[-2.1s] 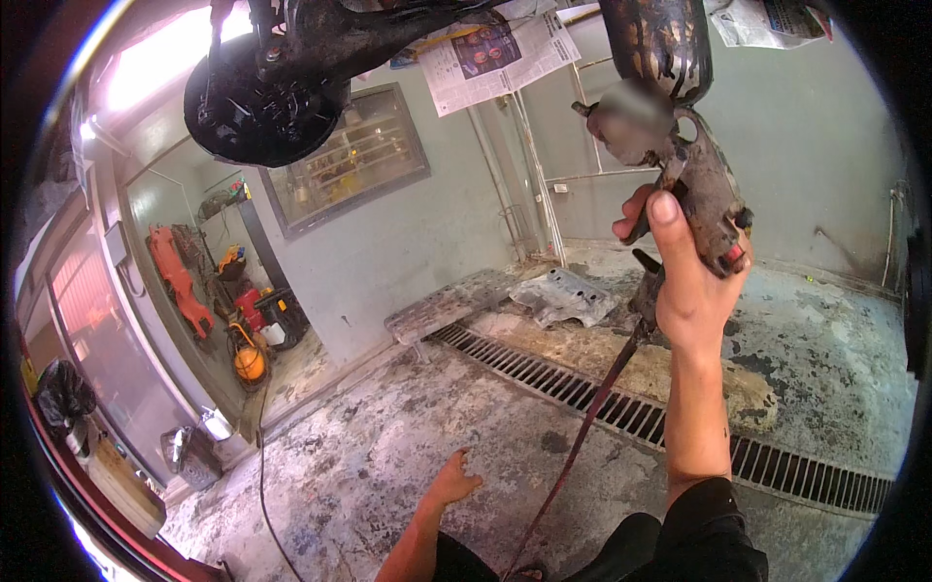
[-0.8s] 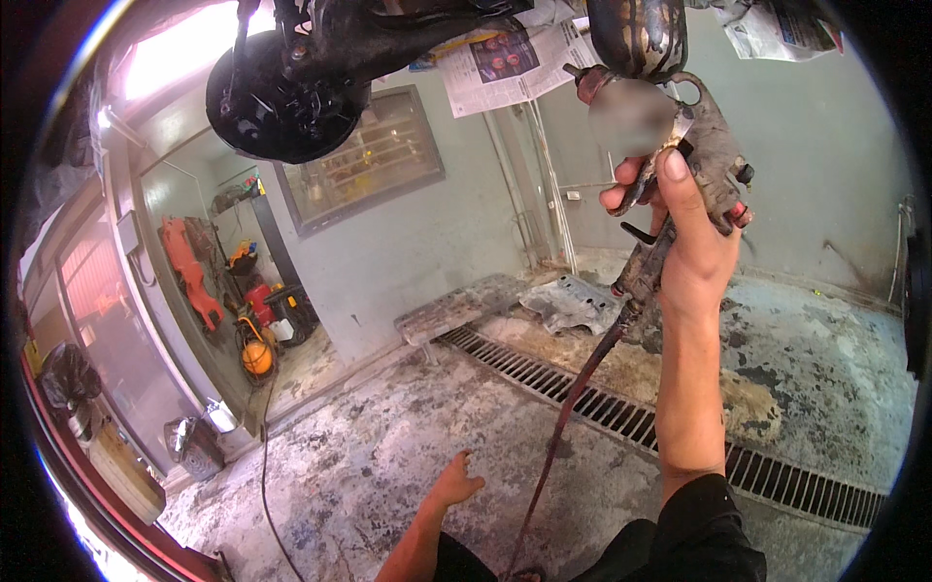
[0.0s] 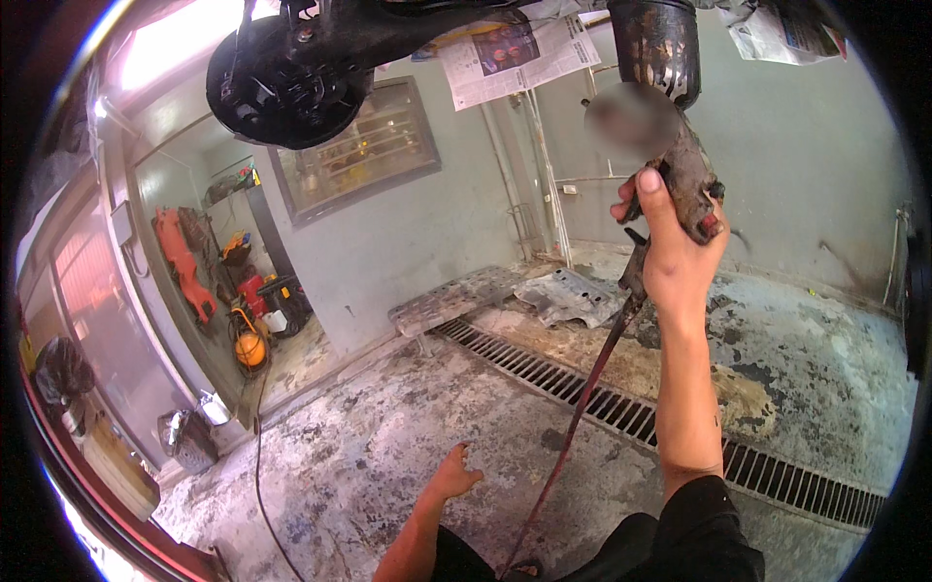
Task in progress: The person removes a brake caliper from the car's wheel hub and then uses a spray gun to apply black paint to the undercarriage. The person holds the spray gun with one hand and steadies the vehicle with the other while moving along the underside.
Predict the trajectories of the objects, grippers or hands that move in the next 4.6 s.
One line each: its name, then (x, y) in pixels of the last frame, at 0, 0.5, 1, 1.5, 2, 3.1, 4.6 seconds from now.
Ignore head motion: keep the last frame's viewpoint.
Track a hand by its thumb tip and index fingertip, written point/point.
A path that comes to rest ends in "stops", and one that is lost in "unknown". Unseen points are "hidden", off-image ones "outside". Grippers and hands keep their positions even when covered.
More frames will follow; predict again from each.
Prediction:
paint spray gun with black cup: (667, 143) (664, 162) (670, 168) (624, 220) (625, 207) (604, 227) (621, 25)
red air hose: (572, 429) (551, 433) (563, 439) (526, 461) (540, 459) (518, 485) (647, 514)
left hand: (483, 474)/(466, 442) (485, 473)/(468, 441) (485, 473)/(467, 441) (482, 474)/(464, 442) (486, 473)/(468, 439) (485, 471)/(467, 438) outside
right hand: (643, 168)/(636, 169) (646, 207)/(628, 200) (646, 200)/(636, 199) (606, 277)/(595, 248) (602, 254)/(596, 247) (579, 301)/(574, 260) (607, 53)/(573, 73)

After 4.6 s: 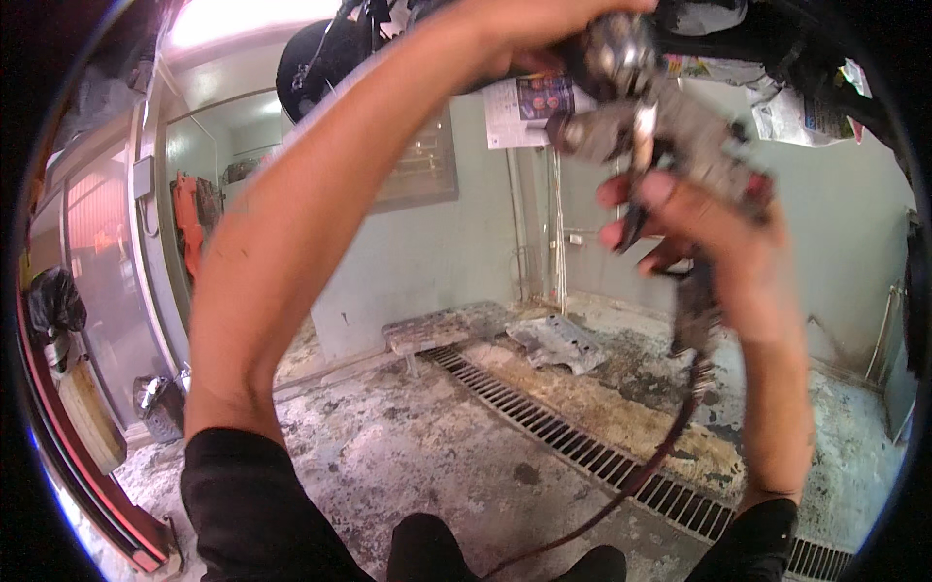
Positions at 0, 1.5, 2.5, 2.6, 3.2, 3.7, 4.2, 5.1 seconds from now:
paint spray gun with black cup: (663, 138) (814, 160) (583, 262) (585, 266) (630, 263) (711, 302) (628, 324) (663, 338)
red air hose: (633, 487) (679, 485) (592, 532) (586, 534) (529, 502) (490, 465) (477, 488) (431, 435)
left hand: (653, 3)/(607, 31) (429, 447)/(412, 422) (644, 145)/(598, 148) (643, 150)/(597, 155) (592, 85)/(591, 131) (440, 392)/(446, 402) (439, 430)/(431, 443) (460, 420)/(459, 423)
right hand: (651, 176)/(621, 172) (809, 44)/(762, 21) (564, 337)/(586, 272) (564, 338)/(588, 274) (596, 348)/(644, 284) (657, 367)/(674, 327) (574, 402)/(619, 347) (589, 399)/(660, 352)

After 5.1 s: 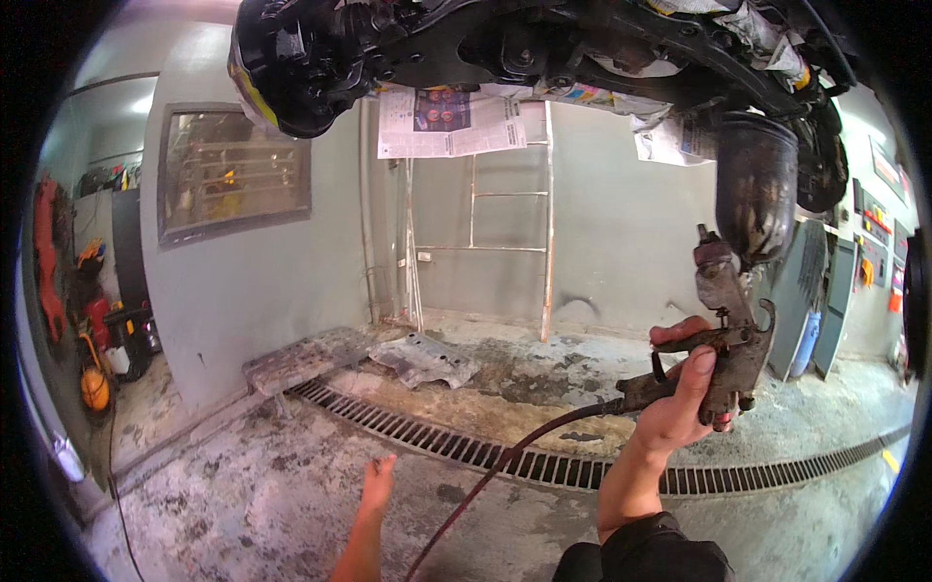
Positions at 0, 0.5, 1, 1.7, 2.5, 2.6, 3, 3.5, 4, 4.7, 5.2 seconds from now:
paint spray gun with black cup: (732, 298) (590, 391) (796, 407) (601, 466) (837, 248) (826, 234) (647, 211) (571, 289) (866, 335) (823, 307) (860, 299)
red air hose: (492, 469) (388, 519) (390, 555) (305, 566) (392, 566) (381, 565) (314, 562) (310, 563) outside outside outside
left hand: (388, 455)/(380, 460) (387, 472)/(382, 473) (388, 481)/(386, 477) (370, 489)/(366, 484) (362, 483)/(358, 477) (362, 483)/(358, 477) (364, 483)/(360, 476) (359, 482)/(355, 476) (371, 483)/(366, 477) (383, 483)/(374, 474) (382, 483)/(374, 475)
right hand: (703, 351)/(711, 313) (530, 480)/(591, 405) (725, 477)/(724, 432) (484, 565)/(624, 458) (783, 318)/(753, 303) (773, 307)/(737, 298) (547, 351)/(559, 338) (463, 395)/(519, 352) (801, 417)/(770, 392) (752, 408)/(724, 373) (801, 373)/(768, 356)

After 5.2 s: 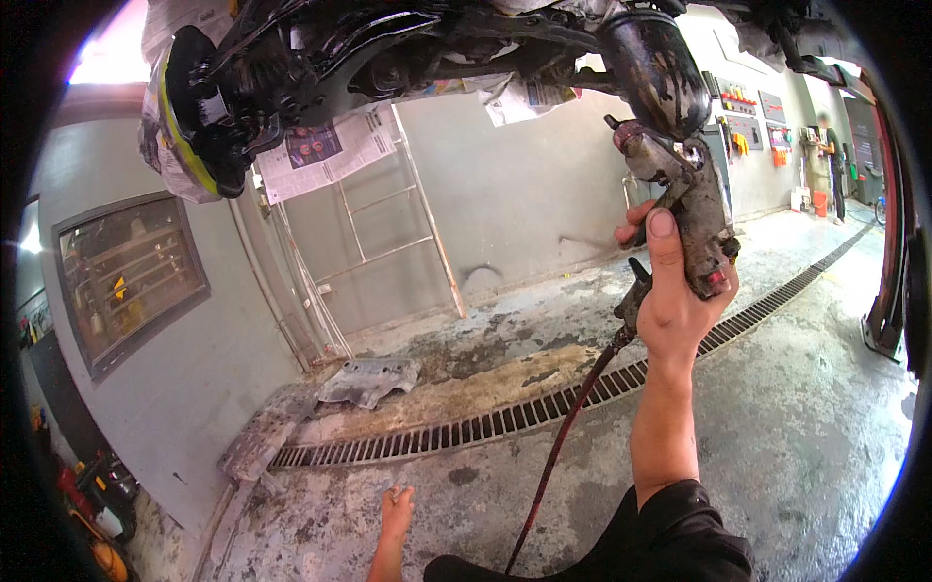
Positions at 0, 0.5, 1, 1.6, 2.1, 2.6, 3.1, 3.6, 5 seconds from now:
paint spray gun with black cup: (677, 167) (666, 204) (694, 193) (664, 173) (665, 190) (611, 261) (630, 268) (659, 249) (684, 152)
red air hose: (553, 454) (575, 440) (602, 429) (585, 431) (577, 441) (559, 441) (594, 433) (615, 412) (571, 309)
left hand: (409, 487)/(396, 488) (410, 489)/(396, 489) (415, 485)/(398, 486) (411, 490)/(395, 491) (407, 496)/(394, 497) (406, 499)/(389, 502) (407, 502)/(391, 503) (409, 493)/(391, 495) (484, 410)/(481, 423)
right hand: (658, 209)/(642, 213) (650, 250)/(639, 244) (679, 226)/(670, 225) (642, 210)/(635, 201) (644, 231)/(644, 221) (585, 313)/(612, 269) (604, 307)/(630, 264) (633, 282)/(653, 253) (675, 176)/(677, 153)

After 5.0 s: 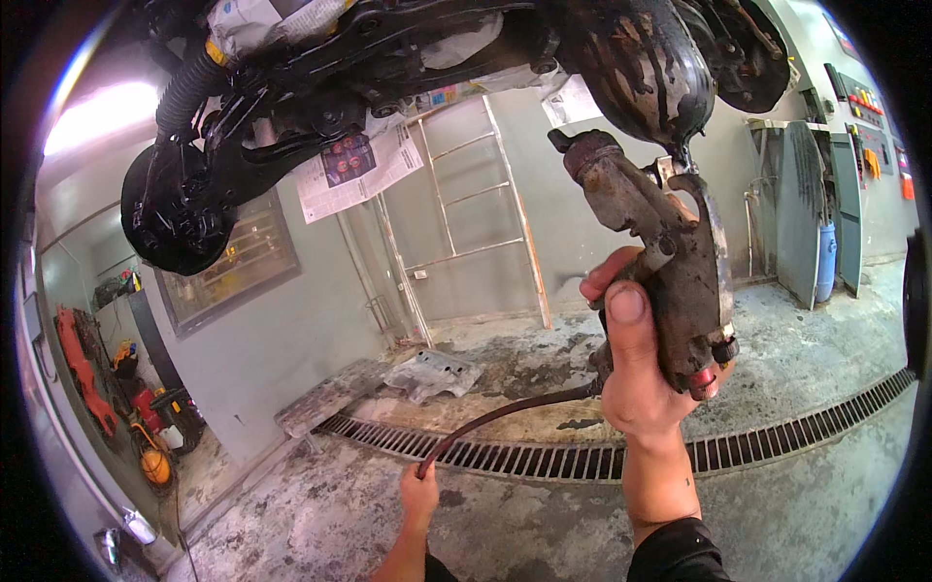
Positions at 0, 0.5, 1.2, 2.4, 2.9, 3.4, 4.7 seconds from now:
paint spray gun with black cup: (658, 211) (592, 266) (588, 298) (665, 287) (740, 357) (740, 350) (791, 248)
red air hose: (473, 423) (463, 433) (460, 441) (479, 424) (473, 409) (485, 427) (528, 407)
left hand: (430, 464)/(426, 474) (416, 472)/(412, 477) (403, 479)/(398, 481) (408, 438)/(401, 444) (346, 365)/(342, 376) (366, 388)/(362, 402) (405, 392)/(401, 404)
right hand: (597, 287)/(648, 210) (542, 369)/(590, 261) (549, 373)/(590, 298) (620, 368)/(675, 285) (693, 446)/(694, 380) (701, 433)/(709, 377) (760, 307)/(751, 288)

